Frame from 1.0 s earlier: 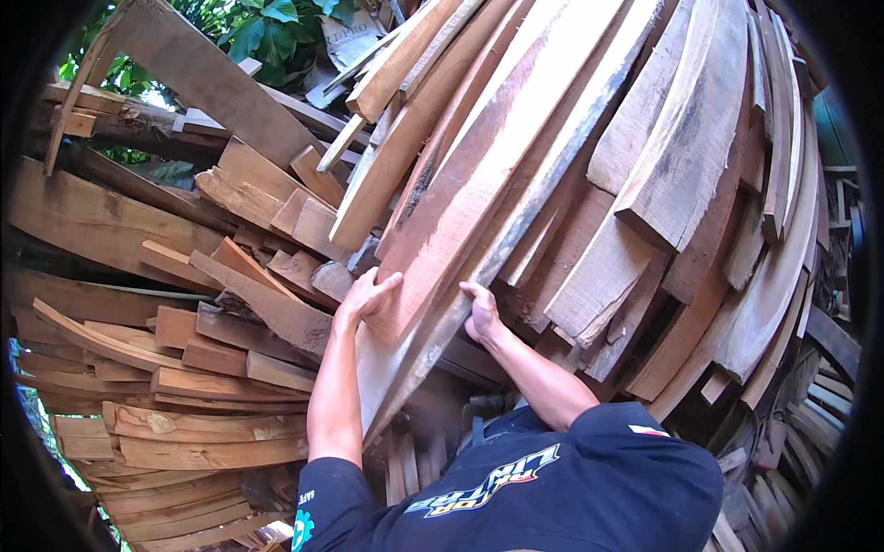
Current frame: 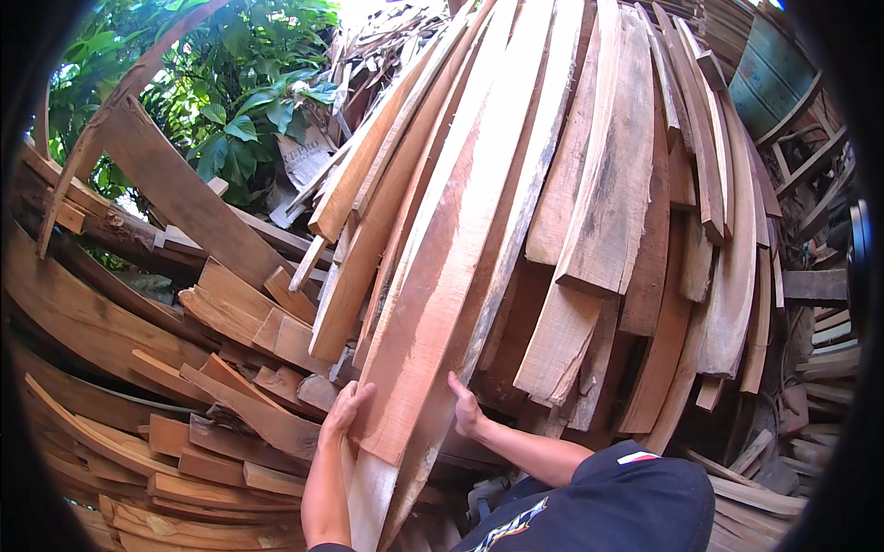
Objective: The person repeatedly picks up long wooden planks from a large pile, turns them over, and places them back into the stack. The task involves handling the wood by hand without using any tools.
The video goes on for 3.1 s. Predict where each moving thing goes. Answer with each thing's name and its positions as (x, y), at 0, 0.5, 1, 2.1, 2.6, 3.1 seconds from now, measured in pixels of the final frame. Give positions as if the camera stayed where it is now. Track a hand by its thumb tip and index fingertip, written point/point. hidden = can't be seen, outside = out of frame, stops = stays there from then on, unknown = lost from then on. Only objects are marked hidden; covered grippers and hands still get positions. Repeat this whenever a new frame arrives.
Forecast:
bundle of long reddish and pale wooden planks: (456, 235) (453, 284) (470, 287) (475, 269) (473, 306) (472, 362)
left hand: (372, 385)/(371, 389) (354, 404)/(365, 402) (379, 410)/(388, 400) (369, 412)/(391, 411) (380, 480)/(397, 468) (401, 506)/(415, 493)
right hand: (450, 373)/(434, 372) (486, 398)/(469, 399) (478, 397)/(461, 399) (474, 399)/(464, 399) (450, 454)/(440, 442) (487, 462)/(463, 464)

